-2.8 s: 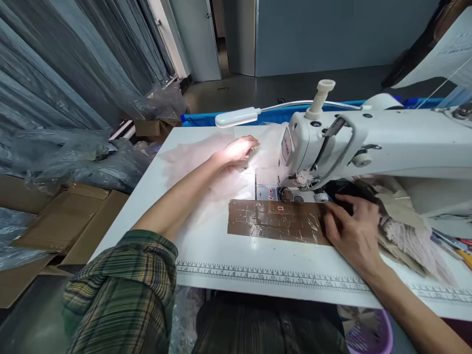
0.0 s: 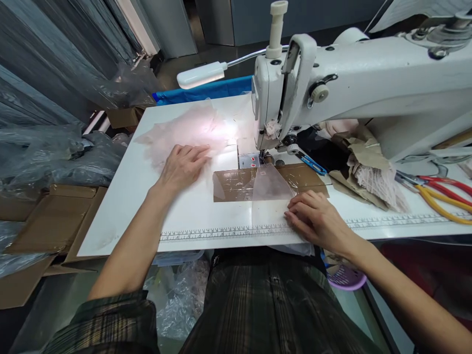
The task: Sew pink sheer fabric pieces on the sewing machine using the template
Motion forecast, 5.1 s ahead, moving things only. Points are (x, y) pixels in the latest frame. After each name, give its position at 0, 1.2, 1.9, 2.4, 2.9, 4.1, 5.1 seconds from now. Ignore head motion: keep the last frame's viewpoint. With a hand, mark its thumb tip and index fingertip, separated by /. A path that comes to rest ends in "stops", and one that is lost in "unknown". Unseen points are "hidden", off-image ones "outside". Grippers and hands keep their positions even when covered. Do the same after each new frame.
pink sheer fabric piece: (274, 205) (263, 222) (228, 211) (221, 212) (191, 158) (201, 167) (241, 190)
left hand: (202, 164)/(211, 162) (267, 219)/(274, 230) (216, 195)/(217, 199) (202, 183)/(190, 141) (180, 139)/(182, 121) (183, 142)/(185, 137) (194, 141)/(194, 146)
right hand: (289, 215)/(290, 217) (272, 178)/(250, 177) (255, 184)/(252, 178) (231, 225)/(221, 215) (191, 163)/(197, 162) (213, 168)/(205, 159) (264, 196)/(252, 194)

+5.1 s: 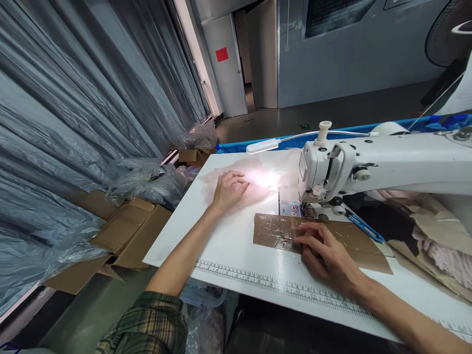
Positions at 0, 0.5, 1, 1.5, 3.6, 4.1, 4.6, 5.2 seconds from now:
pink sheer fabric piece: (284, 236) (312, 266) (309, 261) (273, 260) (292, 236) stops
left hand: (247, 185)/(246, 188) (325, 322)/(324, 300) (286, 227)/(286, 228) (272, 200)/(274, 199) (299, 233)/(299, 232) (302, 235)/(303, 233) (302, 239)/(301, 236) (299, 235)/(301, 234)
right hand: (308, 248)/(295, 243) (319, 231)/(309, 228) (316, 226)/(317, 235) (310, 245)/(302, 245) unknown

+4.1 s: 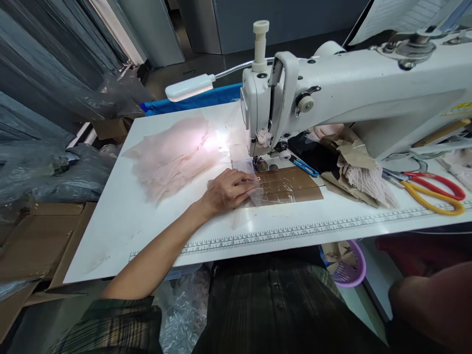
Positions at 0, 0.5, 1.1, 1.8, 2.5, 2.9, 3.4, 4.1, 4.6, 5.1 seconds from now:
left hand: (254, 192)/(255, 190) (255, 196)/(254, 193) (252, 193)/(254, 191) (252, 193)/(254, 191) (251, 192)/(255, 190) (252, 194)/(256, 190) (252, 193)/(255, 190) (250, 180)/(251, 176) (250, 182)/(254, 175) (250, 183)/(253, 173)

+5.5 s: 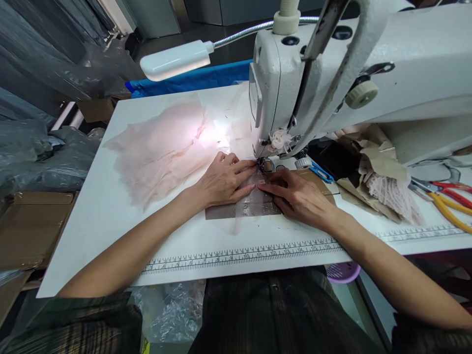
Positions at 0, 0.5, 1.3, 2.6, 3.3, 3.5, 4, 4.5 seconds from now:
pink sheer fabric piece: (249, 197) (247, 196) (246, 196) (250, 194) (257, 192) stops
left hand: (254, 187)/(257, 171) (252, 188)/(257, 171) (254, 188)/(259, 172) (255, 185)/(257, 174) (260, 200)/(265, 193) (260, 196)/(262, 196) stops
right hand: (275, 195)/(259, 187) (274, 194)/(259, 187) (273, 194)/(259, 189) (273, 188)/(261, 175) (279, 174)/(276, 181) (282, 174)/(276, 178) (281, 175)/(274, 179) (275, 187)/(261, 178)

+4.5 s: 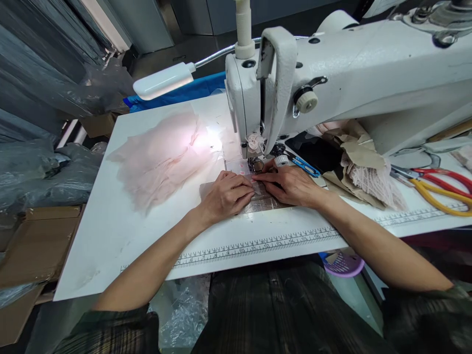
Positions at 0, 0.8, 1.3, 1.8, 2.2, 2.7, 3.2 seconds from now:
pink sheer fabric piece: (249, 189) (245, 181) (240, 174) (239, 170) (238, 165) (235, 160) (234, 157)
left hand: (253, 194)/(254, 195) (251, 208)/(253, 202) (251, 205)/(251, 195) (250, 199)/(250, 186) (249, 197)/(250, 180) (247, 196)/(248, 172) (247, 195)/(247, 170)
right hand: (265, 185)/(253, 177) (266, 188)/(253, 183) (263, 187)/(252, 176) (262, 186)/(253, 175) (262, 185)/(253, 176) (266, 179)/(257, 172) (269, 171)/(271, 167)

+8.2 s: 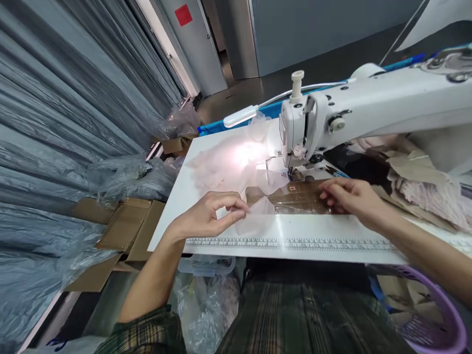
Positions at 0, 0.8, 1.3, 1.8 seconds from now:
pink sheer fabric piece: (258, 197) (266, 214) (266, 208) (266, 206)
left hand: (246, 213)/(248, 216) (287, 266)/(286, 274) (287, 262)/(290, 253) (290, 260)/(295, 256)

